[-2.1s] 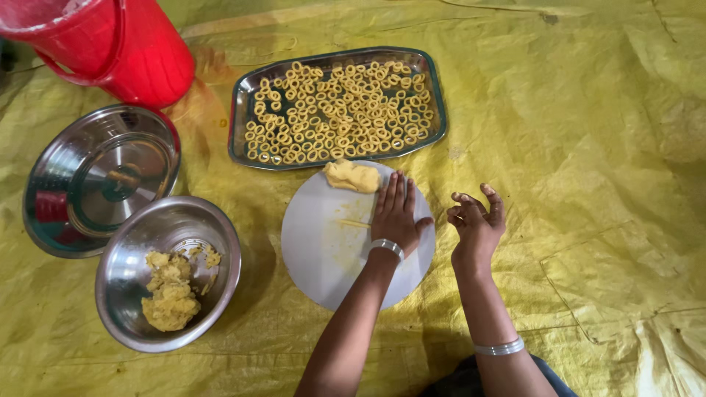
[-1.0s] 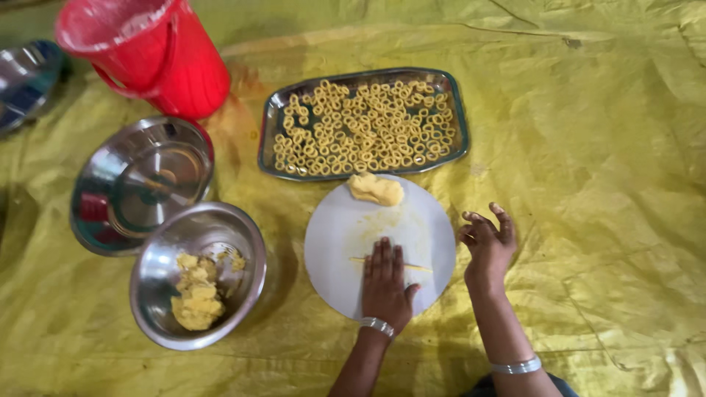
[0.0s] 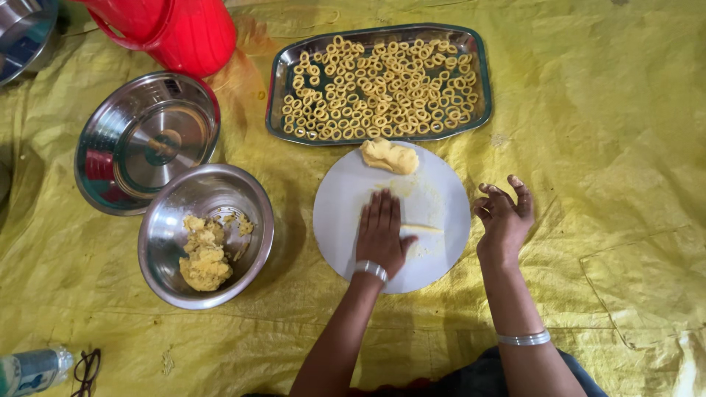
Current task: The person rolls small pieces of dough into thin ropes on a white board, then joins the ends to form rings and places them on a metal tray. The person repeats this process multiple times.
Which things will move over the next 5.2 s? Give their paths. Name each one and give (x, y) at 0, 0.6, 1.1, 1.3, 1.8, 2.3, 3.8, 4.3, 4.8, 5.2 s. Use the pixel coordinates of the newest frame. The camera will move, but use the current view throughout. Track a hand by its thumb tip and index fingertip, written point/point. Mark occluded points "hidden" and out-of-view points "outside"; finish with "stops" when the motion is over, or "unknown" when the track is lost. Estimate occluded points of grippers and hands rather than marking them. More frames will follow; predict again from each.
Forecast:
thin dough rope: (410, 227) (407, 235) (403, 234) (404, 257) (404, 236) (401, 227) (335, 335) (335, 335) (335, 335) (333, 248)
left hand: (416, 237)/(393, 198) (412, 250)/(386, 210) (398, 197)/(362, 167) (398, 235)/(365, 200) (393, 205)/(360, 174) (380, 176)/(344, 155) outside/(14, 386) outside (252, 259)/(249, 248) (355, 270)/(338, 227)
right hand: (495, 194)/(511, 180) (495, 195)/(509, 180) (495, 196)/(508, 182) (493, 195)/(508, 182) (493, 194)/(509, 181) (491, 195)/(507, 180) (531, 331)/(519, 293) (489, 288)/(489, 259) (445, 179)/(508, 163) (407, 201)/(458, 178)

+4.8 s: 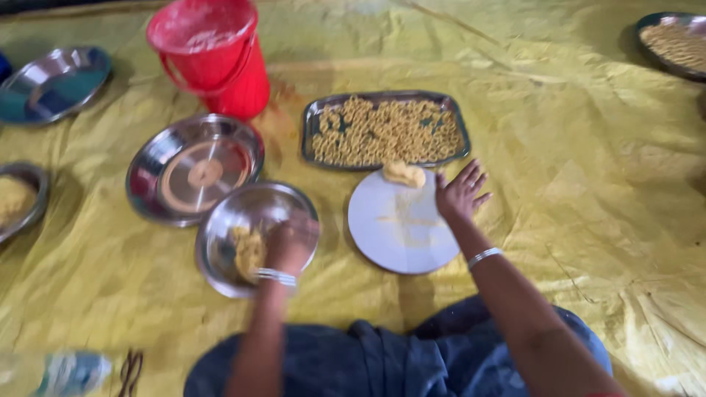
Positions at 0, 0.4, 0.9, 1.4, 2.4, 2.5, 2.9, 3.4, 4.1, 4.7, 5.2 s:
thin dough rope: (408, 221) (387, 193) (382, 186) (383, 183) (369, 197) (373, 194) (387, 187) (387, 192) (377, 206) (382, 204) (387, 203)
left hand: (305, 224)/(298, 219) (371, 249)/(357, 215) (370, 248)/(353, 209) (354, 238)/(353, 207) (376, 230)/(368, 199) (379, 232)/(372, 201) (374, 226)/(373, 205) (392, 228)/(400, 236) (386, 226)/(382, 217) (387, 225)/(388, 219) (391, 228)/(393, 224)
right hand: (439, 172)/(478, 162) (407, 196)/(443, 177) (405, 198)/(440, 177) (386, 218)/(402, 183) (396, 245)/(412, 212) (398, 234)/(414, 204) (436, 217)/(444, 198) (413, 219)/(413, 216) (402, 230)/(395, 231) (401, 225)/(399, 220) (399, 223)/(398, 218)

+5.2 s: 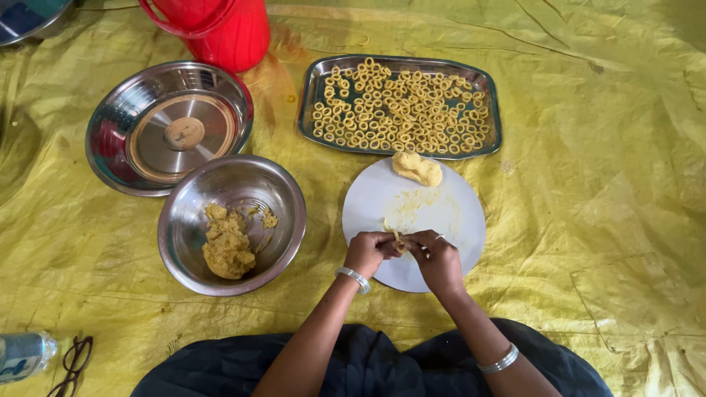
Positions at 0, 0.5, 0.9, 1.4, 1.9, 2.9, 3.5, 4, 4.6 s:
thin dough rope: (397, 236) (391, 235) (391, 238) (399, 229) (397, 231) (397, 241) (399, 233) (389, 249) (403, 247)
small dough ring: hidden (403, 256) (397, 262) (408, 254) (415, 245) hidden hidden hidden hidden
left hand: (397, 244)/(399, 239) (396, 249)/(388, 237) (398, 255)/(378, 214) (404, 247)/(400, 227) (406, 249)/(405, 240) (402, 248)/(398, 241) (395, 248)/(395, 251) (387, 243)/(389, 242) (392, 245)/(390, 234)
right hand: (408, 244)/(408, 236) (410, 249)/(398, 238) (406, 251)/(402, 245) (423, 233)/(420, 227) (422, 234)/(419, 228) (466, 161)/(468, 148) (422, 247)/(429, 240) (408, 263)/(411, 256) (421, 248)/(418, 239)

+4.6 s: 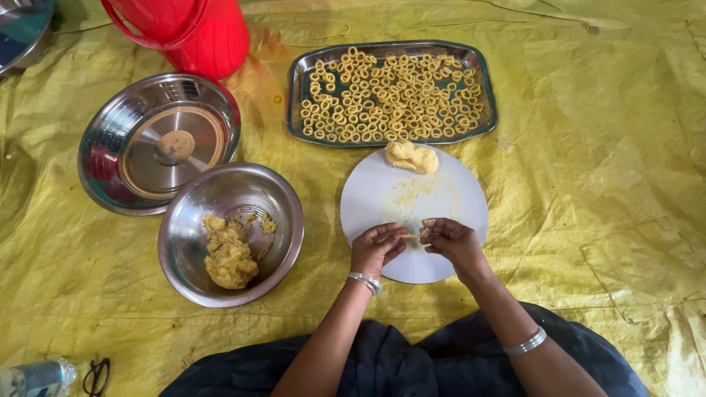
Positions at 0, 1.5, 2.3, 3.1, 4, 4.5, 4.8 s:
thin dough rope: (409, 236) (408, 243) (425, 236) (420, 252) (440, 220) (434, 222) (434, 222)
small dough ring: hidden (408, 248) (412, 251) (414, 265) (405, 250) (405, 137) hidden
left hand: (397, 235)/(395, 224) (401, 239)/(391, 212) (407, 246)/(396, 218) (409, 254)/(411, 238) (400, 243)/(405, 240) (393, 123)/(401, 134) (430, 184)/(432, 176)
right hand: (427, 235)/(424, 226) (412, 243)/(411, 231) (424, 239)/(415, 228) (423, 257)/(416, 254) (446, 214)/(448, 206) (454, 205)/(454, 201) (465, 200)/(465, 194)

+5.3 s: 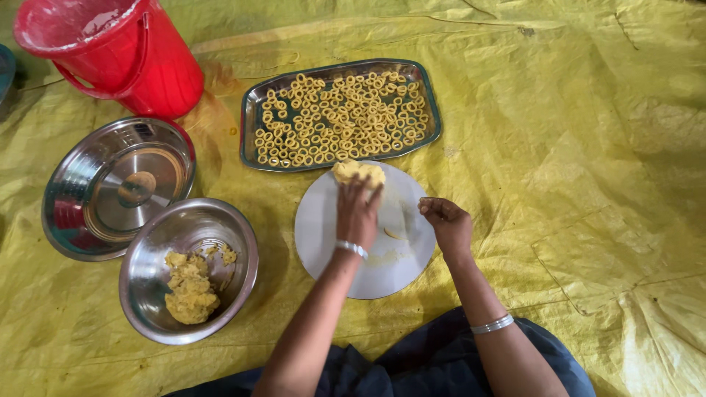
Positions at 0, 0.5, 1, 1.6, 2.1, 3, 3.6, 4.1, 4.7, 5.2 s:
yellow dough lump: (359, 173) (371, 174) (376, 177) (357, 172) (369, 171) stops
left hand: (367, 203)/(382, 183) (369, 167)/(374, 159) (367, 171)/(377, 143) (369, 184)/(372, 154) (361, 255)/(334, 204) (358, 253)/(331, 202) stops
right hand: (425, 209)/(425, 202) (407, 215)/(409, 202) (385, 185)/(386, 179) (390, 257)/(402, 223) (388, 227)/(410, 194) (408, 226)/(405, 211) (383, 214)/(404, 184) (396, 230)/(414, 200) (380, 217)/(405, 189) (366, 269)/(384, 231)

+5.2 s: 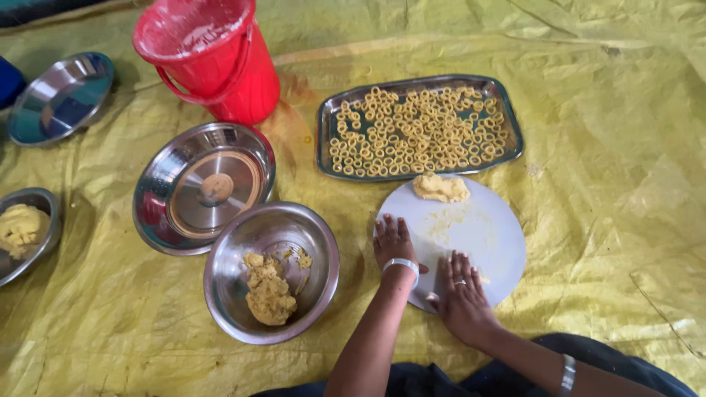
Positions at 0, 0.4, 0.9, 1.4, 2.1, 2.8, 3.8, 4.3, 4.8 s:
small dough piece: hidden hidden hidden (479, 255) (465, 260) (451, 265) (465, 240) (478, 255) (492, 270)
right hand: (434, 287)/(453, 249) (454, 233)/(485, 202) (456, 228)/(484, 200) (491, 254)/(489, 231) (438, 291)/(457, 252) (450, 274)/(454, 247) (452, 218)/(492, 187) (462, 215)/(499, 183) (468, 223)/(501, 192)

